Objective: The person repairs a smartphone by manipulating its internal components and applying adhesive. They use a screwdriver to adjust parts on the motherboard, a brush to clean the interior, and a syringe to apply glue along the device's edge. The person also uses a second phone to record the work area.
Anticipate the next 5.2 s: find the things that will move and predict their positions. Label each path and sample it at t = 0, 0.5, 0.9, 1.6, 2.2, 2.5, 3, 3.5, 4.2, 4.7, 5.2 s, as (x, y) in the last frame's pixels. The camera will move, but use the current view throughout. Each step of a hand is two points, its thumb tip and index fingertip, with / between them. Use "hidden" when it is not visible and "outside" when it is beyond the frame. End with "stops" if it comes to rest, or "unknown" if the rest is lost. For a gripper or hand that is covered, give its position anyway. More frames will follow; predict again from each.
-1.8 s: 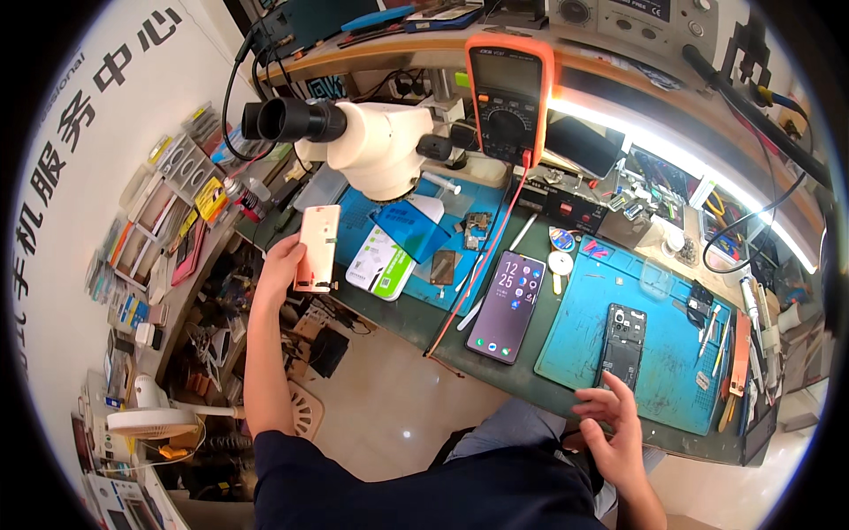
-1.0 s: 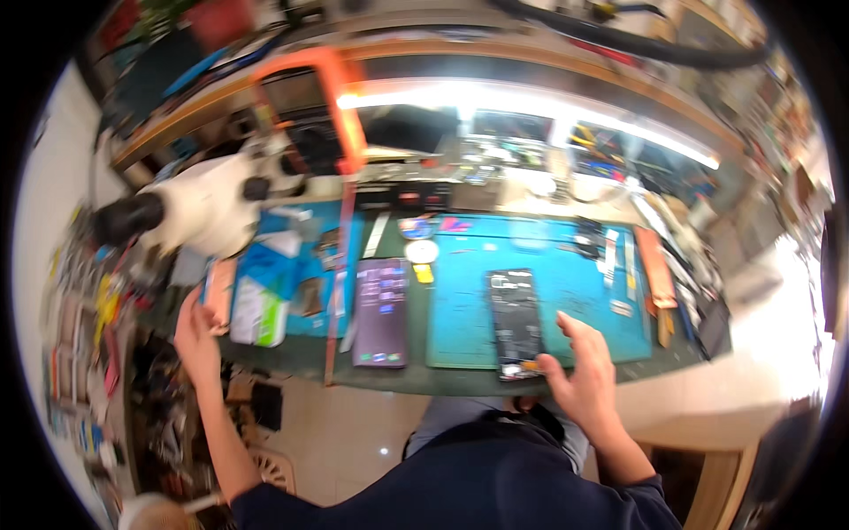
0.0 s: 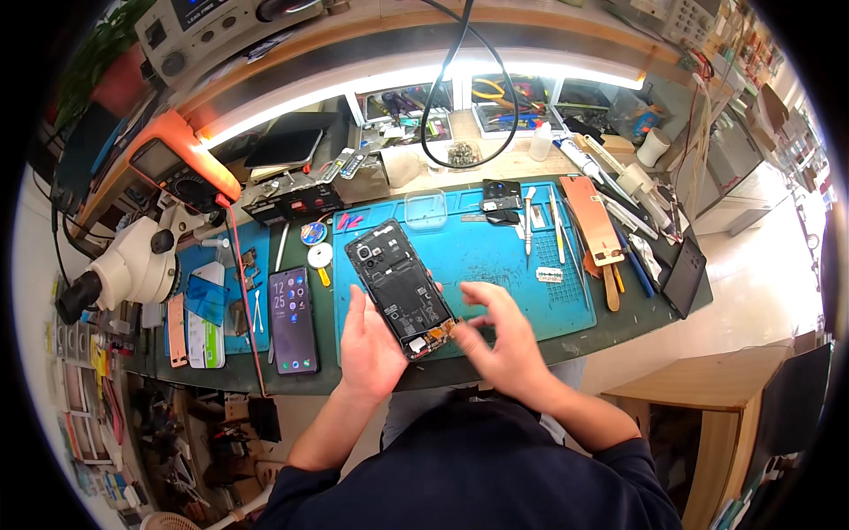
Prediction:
opened black smartphone: (401, 290) (416, 275) (393, 281) (372, 271) (393, 274) (394, 274) (400, 268) (409, 270) (419, 281) (376, 277) (338, 252)
left hand: (354, 283)/(408, 265) (371, 277)/(420, 258) (379, 285)/(399, 256) (361, 279)/(378, 247) (384, 291)/(395, 254) (395, 295)/(390, 254) (394, 295)/(389, 254) (397, 289)/(394, 254) (391, 288)/(407, 258) (327, 268)/(380, 248) (295, 245)/(344, 220)
right hand: (451, 335)/(459, 288) (455, 301)/(445, 291) (435, 300)/(424, 291) (428, 347)/(441, 267) (454, 334)/(456, 317) (473, 323)/(471, 296) (468, 305)/(463, 292) (468, 296)/(459, 298) (469, 304)/(449, 281) (535, 241)/(539, 235) (474, 207)/(479, 205)

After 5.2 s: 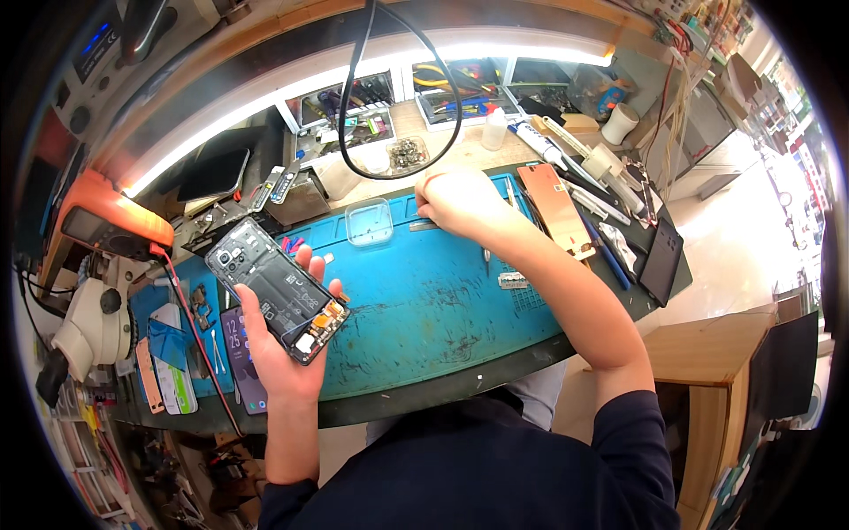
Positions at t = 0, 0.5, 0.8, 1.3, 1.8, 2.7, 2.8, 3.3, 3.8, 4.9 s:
opened black smartphone: (277, 290) (291, 292) (295, 292) (301, 290) (308, 292) (302, 303) (300, 303) (307, 296) (319, 296) (376, 337)
left hand: (233, 288)/(281, 249) (254, 284)/(295, 253) (283, 284)/(302, 250) (308, 291)/(303, 246) (316, 292)/(308, 251) (340, 301)/(316, 259) (338, 299)/(314, 259) (341, 297)/(324, 261) (347, 299)/(336, 263) (376, 360)/(372, 344)
right hand: (424, 209)/(429, 206) (421, 200)/(425, 198) (428, 289)/(425, 284) (389, 288)/(391, 274) (378, 284)/(383, 273) (391, 286)/(395, 282) (393, 281)/(396, 277) (400, 282)/(402, 273) (394, 290)/(394, 288) (366, 212)/(369, 209)

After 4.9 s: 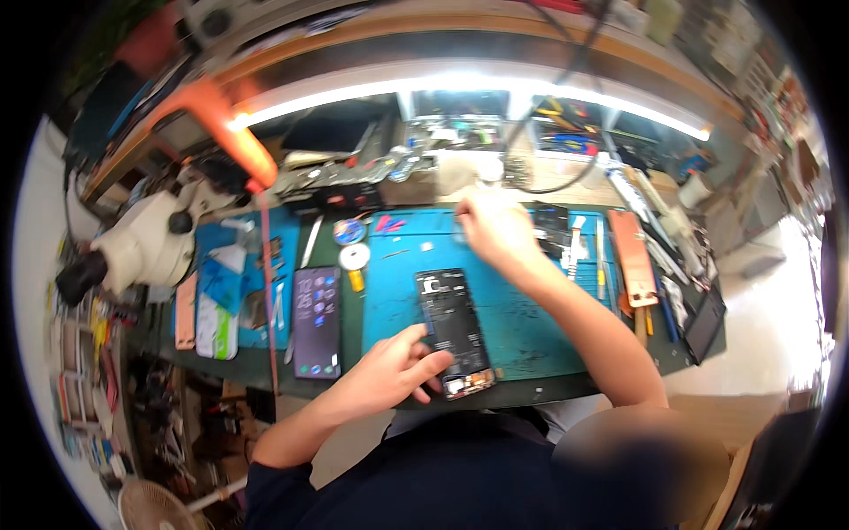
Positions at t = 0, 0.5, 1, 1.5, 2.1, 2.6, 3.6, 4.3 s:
left hand: (449, 354)/(442, 339) (305, 380)/(287, 362) (333, 396)/(301, 371) (292, 342)/(267, 308) (292, 384)/(288, 360) (279, 379)/(271, 356) (309, 332)/(298, 301) (283, 334)/(273, 307)
right hand: (464, 214)/(466, 213) (404, 305)/(391, 291) (466, 280)/(453, 263) (498, 277)/(486, 258) (499, 276)/(487, 258) (506, 271)/(494, 252) (504, 272)/(494, 258) (506, 272)/(496, 260)

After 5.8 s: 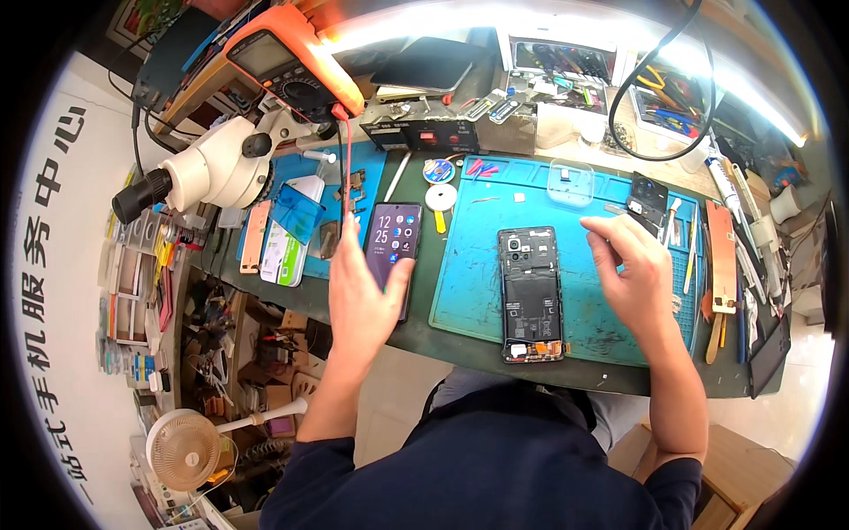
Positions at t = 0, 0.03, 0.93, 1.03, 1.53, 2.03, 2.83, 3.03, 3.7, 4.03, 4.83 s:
opened black smartphone: (532, 294) (532, 294) (532, 294) (532, 294) (522, 292) (539, 323) (543, 300) (541, 301) stops
silver tweezers with yellow band: (691, 254) (691, 254) (691, 254) (691, 254) (691, 254) (691, 254) (696, 211) (649, 274) (612, 304) (613, 302) (606, 296)
left hand: (403, 264)/(346, 215) (415, 261)/(353, 209) (403, 253)/(362, 200) (448, 294)/(444, 237) (500, 343)/(512, 264) (521, 349)/(572, 279) (572, 331)/(591, 296) (568, 335)/(590, 303) (563, 343)/(590, 303) stops
right hand: (595, 237)/(591, 225) (594, 237)/(590, 225) (598, 273)/(595, 250) (584, 303)/(584, 271) (542, 292)/(545, 275) (580, 297)/(577, 288) (705, 231)/(707, 221) (652, 291)/(655, 276) (624, 311)/(631, 301) (621, 308)/(628, 299) (619, 306)/(626, 295)

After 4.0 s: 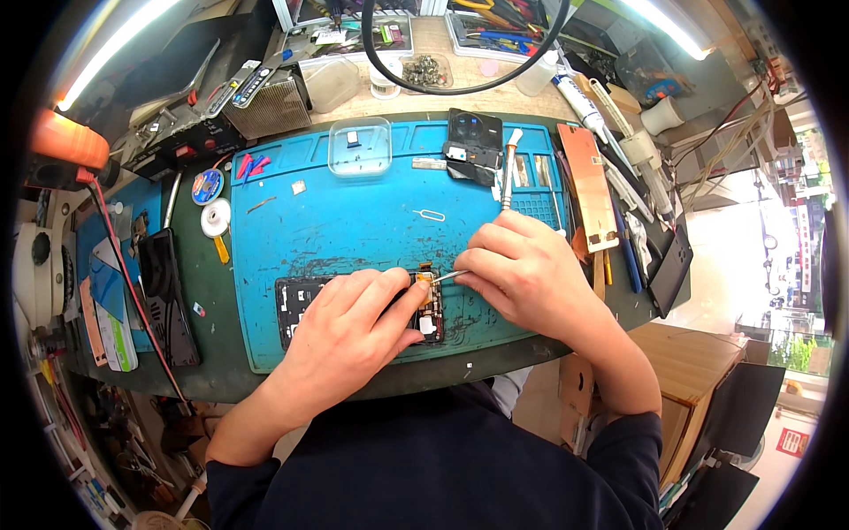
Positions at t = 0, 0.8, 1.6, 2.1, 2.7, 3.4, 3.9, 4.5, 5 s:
silver tweezers with yellow band: (455, 274) (445, 269) (427, 265) (437, 273) (453, 278) (451, 287) (454, 287) stops
left hand: (408, 340)/(423, 289) (407, 338)/(417, 291) (405, 276)/(405, 267) (394, 281)/(393, 274) (378, 309)/(412, 278) (401, 328)/(416, 299) (401, 327)/(416, 298) (401, 328)/(416, 299) (406, 324)/(422, 288)
right hand: (466, 280)/(472, 270) (463, 277)/(468, 265) (440, 277)/(449, 265) (454, 281)/(462, 266) (465, 284)/(480, 276) (467, 294)/(483, 288) (471, 293)/(487, 288) (466, 294)/(482, 287) (462, 294)/(477, 282)

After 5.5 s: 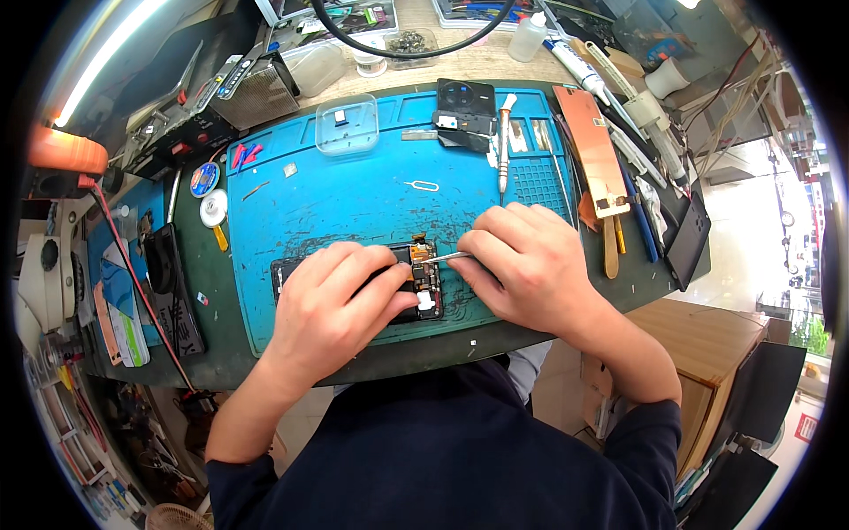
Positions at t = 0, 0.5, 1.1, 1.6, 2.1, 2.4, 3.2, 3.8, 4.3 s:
silver tweezers with yellow band: (451, 257) (447, 261) (460, 246) (455, 249) (509, 213) (480, 249) (496, 255) stops
yellow-handled brush: (620, 236) (620, 236) (620, 236) (620, 236) (620, 236) (620, 236) (622, 237) (572, 296) (520, 274)
left hand: (401, 296)/(400, 272) (401, 279)/(405, 266) (401, 278)/(406, 265) (402, 278)/(404, 267) (410, 267)/(403, 264) (410, 265)/(405, 261) (410, 263)/(411, 256) (403, 280)/(413, 264) (404, 285)/(410, 266)
right hand: (463, 261)/(481, 254) (461, 267)/(478, 263) (471, 255)/(482, 247) (474, 254)/(480, 242) (525, 234)/(519, 212) (502, 269)/(504, 250) (625, 259)/(632, 243) (583, 303)/(600, 296) (531, 341)/(506, 248)

